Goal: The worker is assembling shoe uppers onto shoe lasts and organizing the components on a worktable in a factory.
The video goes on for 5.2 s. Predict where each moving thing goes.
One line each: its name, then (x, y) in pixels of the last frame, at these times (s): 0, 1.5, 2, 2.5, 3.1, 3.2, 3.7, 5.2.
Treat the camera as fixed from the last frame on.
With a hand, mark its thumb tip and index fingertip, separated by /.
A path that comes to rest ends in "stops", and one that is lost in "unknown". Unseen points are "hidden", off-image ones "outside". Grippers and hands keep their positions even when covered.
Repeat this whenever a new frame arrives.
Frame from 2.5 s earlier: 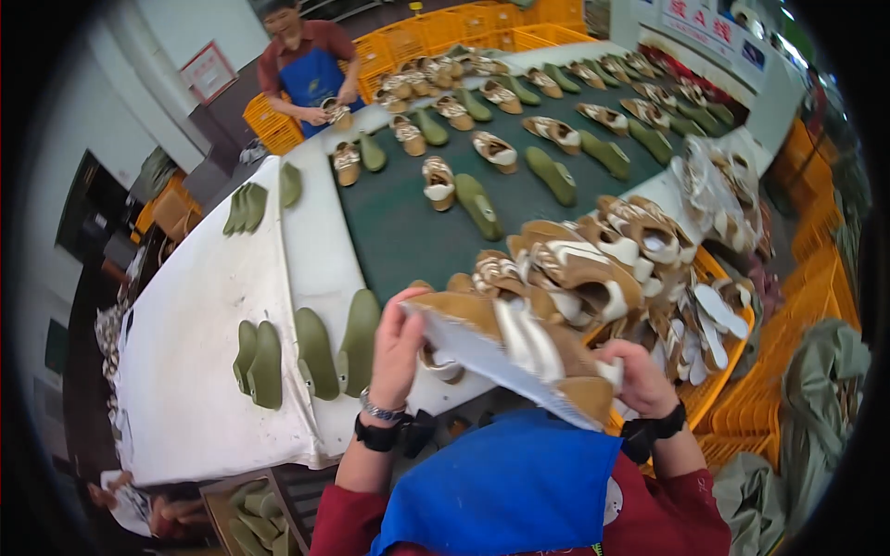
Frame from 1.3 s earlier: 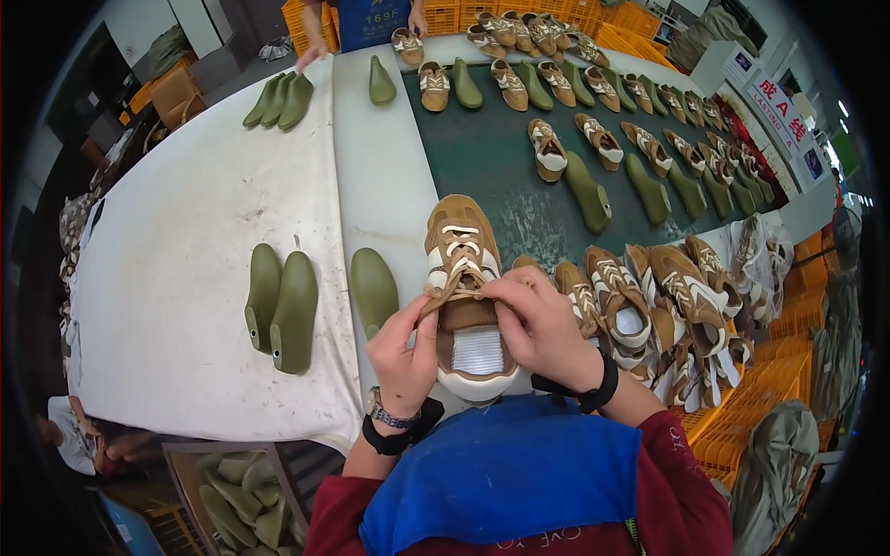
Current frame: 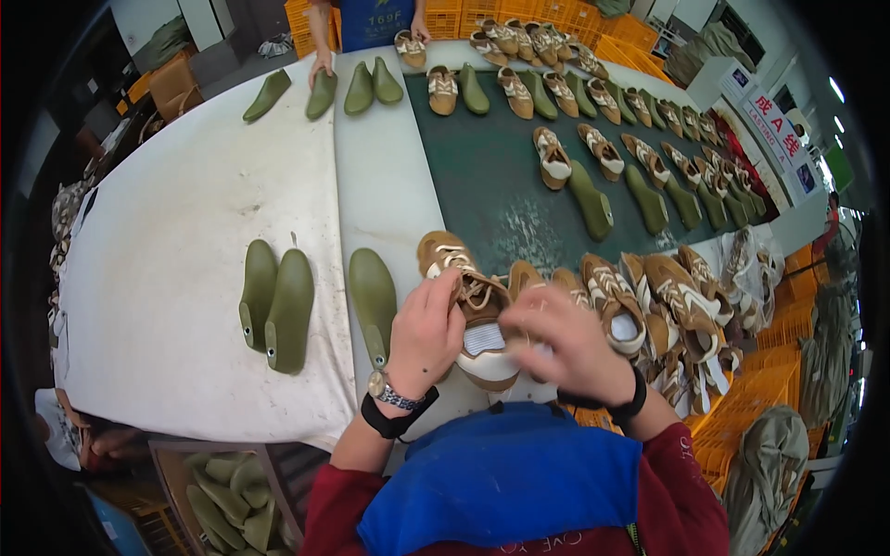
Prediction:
brown and white sneaker upper: (469, 309) (497, 166) stops
green shoe last: hidden (479, 269) (532, 200) (557, 212) stops
green shoe last: (373, 302) (373, 302) (373, 302) (373, 302) (393, 299) (399, 293) (433, 277) (427, 270)
green shoe last: (257, 292) (257, 292) (257, 292) (257, 292) (260, 278) (261, 279) (343, 310) (345, 312)
green shoe last: (289, 310) (289, 310) (289, 310) (289, 310) (294, 309) (293, 308) (391, 311) (388, 301)
left hand: (454, 306)/(461, 272) (388, 347)/(361, 315) (391, 338)/(363, 307) (376, 343)/(351, 311) (272, 302)/(240, 288) (266, 311)/(244, 295) (368, 338)/(327, 320) (430, 316)/(398, 301)
right hand: (514, 347)/(509, 313) (496, 265)/(492, 267) (533, 247)/(523, 236) (451, 260)/(436, 248) (427, 340)/(405, 317) (426, 340)/(407, 317) (433, 348)/(412, 312) (432, 299)/(426, 267)

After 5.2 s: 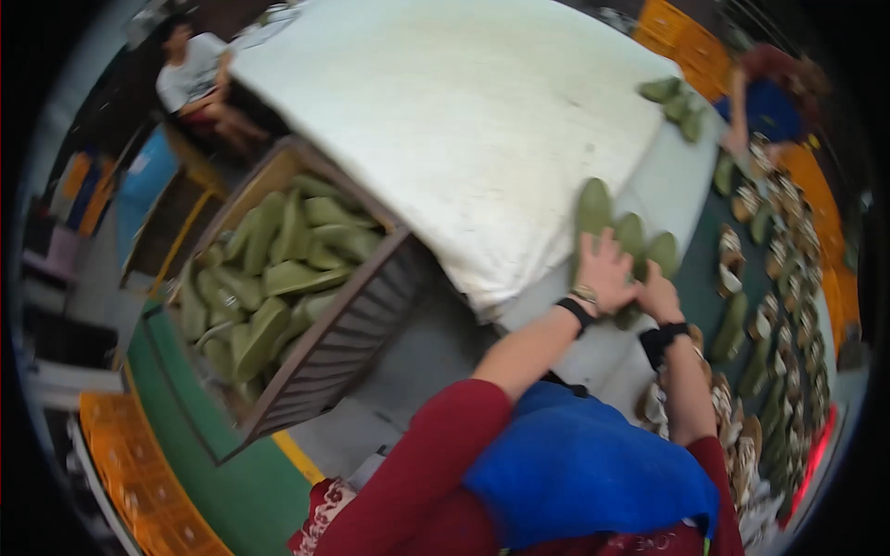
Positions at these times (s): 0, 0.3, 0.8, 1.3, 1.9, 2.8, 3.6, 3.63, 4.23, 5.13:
green shoe last: (659, 260) (637, 276) (641, 284) (645, 288) (711, 256) (699, 280) stops
green shoe last: (592, 222) (623, 226) (631, 248) (622, 240) (611, 229) (600, 243) stops
green shoe last: (629, 247) (634, 258) (637, 279) (634, 276) (626, 278) (618, 284) stops
brown and white sneaker upper: (699, 367) (699, 367) (699, 367) (699, 367) (699, 367) (699, 367) (711, 362) (714, 365) (718, 366) (677, 295)
left hand: (635, 287)/(625, 257) (609, 285)/(606, 255) (600, 298)/(602, 270) (603, 306)/(605, 275) (603, 309)/(605, 277) (598, 300)/(599, 269) (686, 384)/(703, 341) (687, 382)/(705, 341) (688, 360)/(700, 333) (643, 334)/(644, 321)
right hand: (636, 282)/(649, 261) (625, 294)/(634, 276) (618, 303)/(628, 286) (620, 309)/(631, 286) (720, 256)/(723, 247) (656, 301)/(655, 299) (659, 415)/(666, 414) (662, 417)/(670, 414) (707, 407)/(725, 388) (590, 508)/(592, 500)

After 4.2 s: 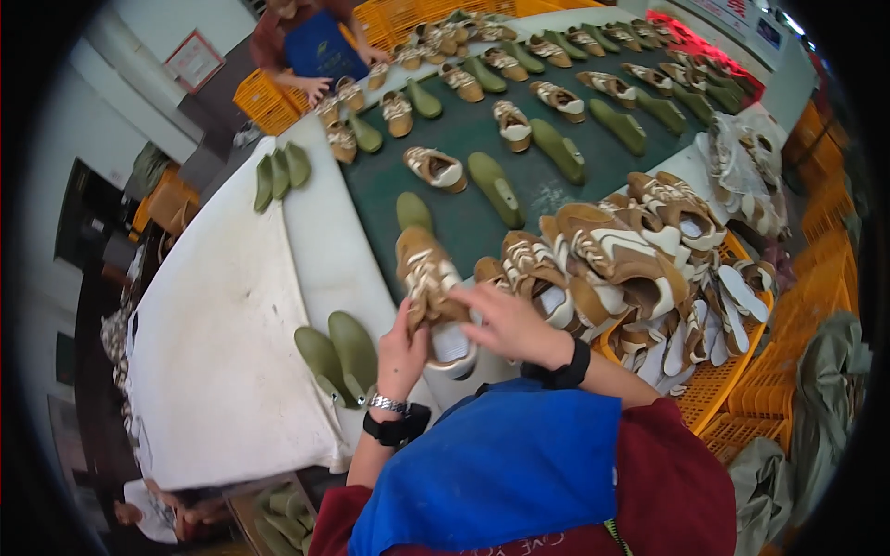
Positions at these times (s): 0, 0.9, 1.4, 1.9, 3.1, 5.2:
brown and white sneaker upper: (435, 297) (382, 299) (357, 222) (371, 206) stops
brown and white sneaker upper: hidden hidden hidden (671, 370) (680, 334) (656, 374)
left hand: (421, 329)/(404, 302) (405, 346)/(396, 340) (374, 249)/(366, 241) (428, 266)/(432, 243) (627, 401)/(632, 386) (628, 350)/(614, 337)
right hand: (468, 333)/(456, 301) (597, 417)/(592, 410) (571, 484)/(573, 473) (571, 509)/(572, 495) (665, 361)/(675, 361) (635, 398)/(636, 402)

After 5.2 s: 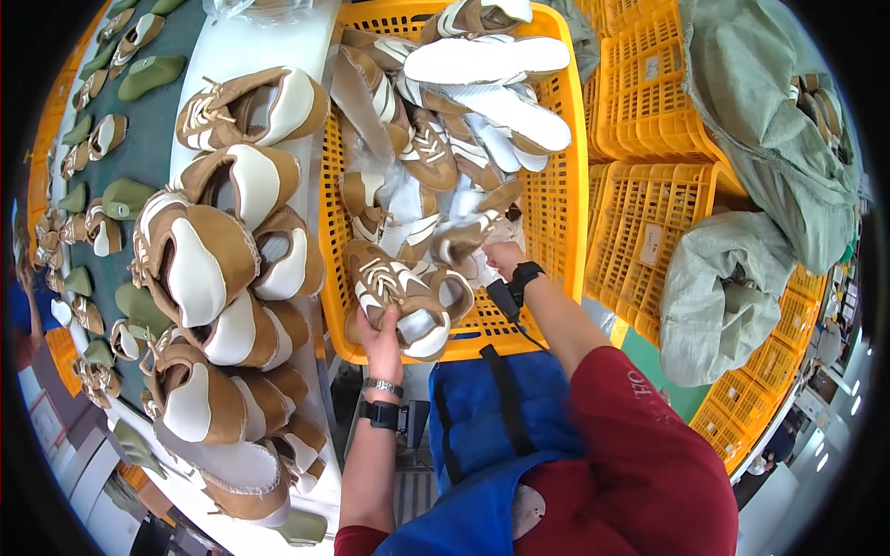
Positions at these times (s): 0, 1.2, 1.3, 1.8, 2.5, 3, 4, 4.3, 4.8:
brown and white sneaker upper: (395, 296) (386, 317) (387, 316) (394, 304) (414, 331) (414, 331) (414, 331) hidden hidden
brown and white sneaker upper: (474, 229) (483, 206) (483, 206) (483, 206) (533, 265) (357, 265) stops
brown and white sneaker upper: hidden hidden hidden hidden hidden hidden (457, 273) (461, 279) (418, 337)
left hand: (390, 309)/(369, 297) (382, 337)/(354, 327) (384, 338)/(355, 326) (396, 336)/(363, 320) (437, 319)/(395, 281) (441, 327)/(436, 317) (360, 279)/(380, 266) (397, 281)/(424, 270) (411, 342)/(407, 327)
right hand: (482, 257)/(489, 253) (470, 266)/(476, 266) (465, 268)/(470, 268) (471, 272)/(483, 272) (599, 246)/(590, 258) (418, 217)/(412, 185) (543, 283)/(529, 231) (513, 309)/(499, 265) (523, 155)/(509, 113)

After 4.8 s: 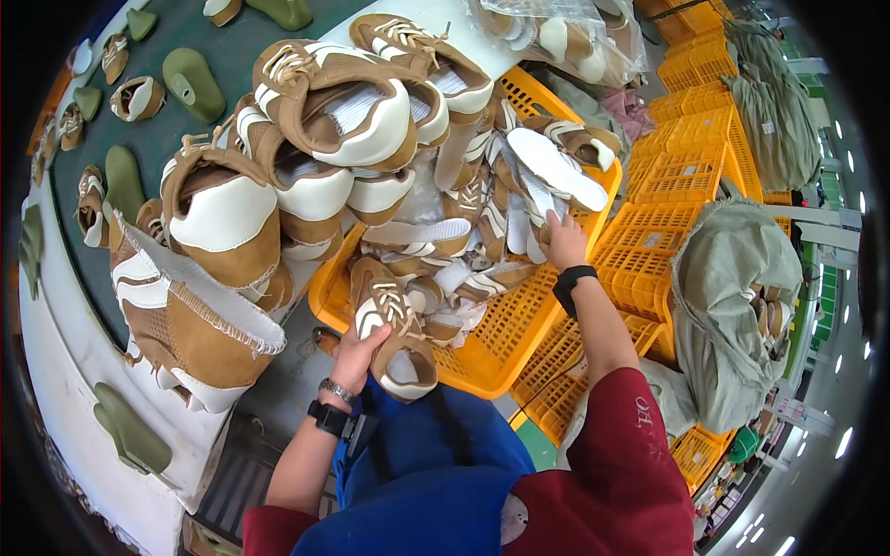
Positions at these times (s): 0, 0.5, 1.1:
brown and white sneaker upper: (537, 234) (461, 291) (439, 280)
brown and white sneaker upper: hidden (542, 231) (497, 241)
left hand: (386, 327)/(383, 315) (381, 339)/(380, 321) (379, 349)/(375, 331)
right hand: (542, 249)/(553, 215) (503, 316)/(482, 301) (502, 247)/(495, 245)

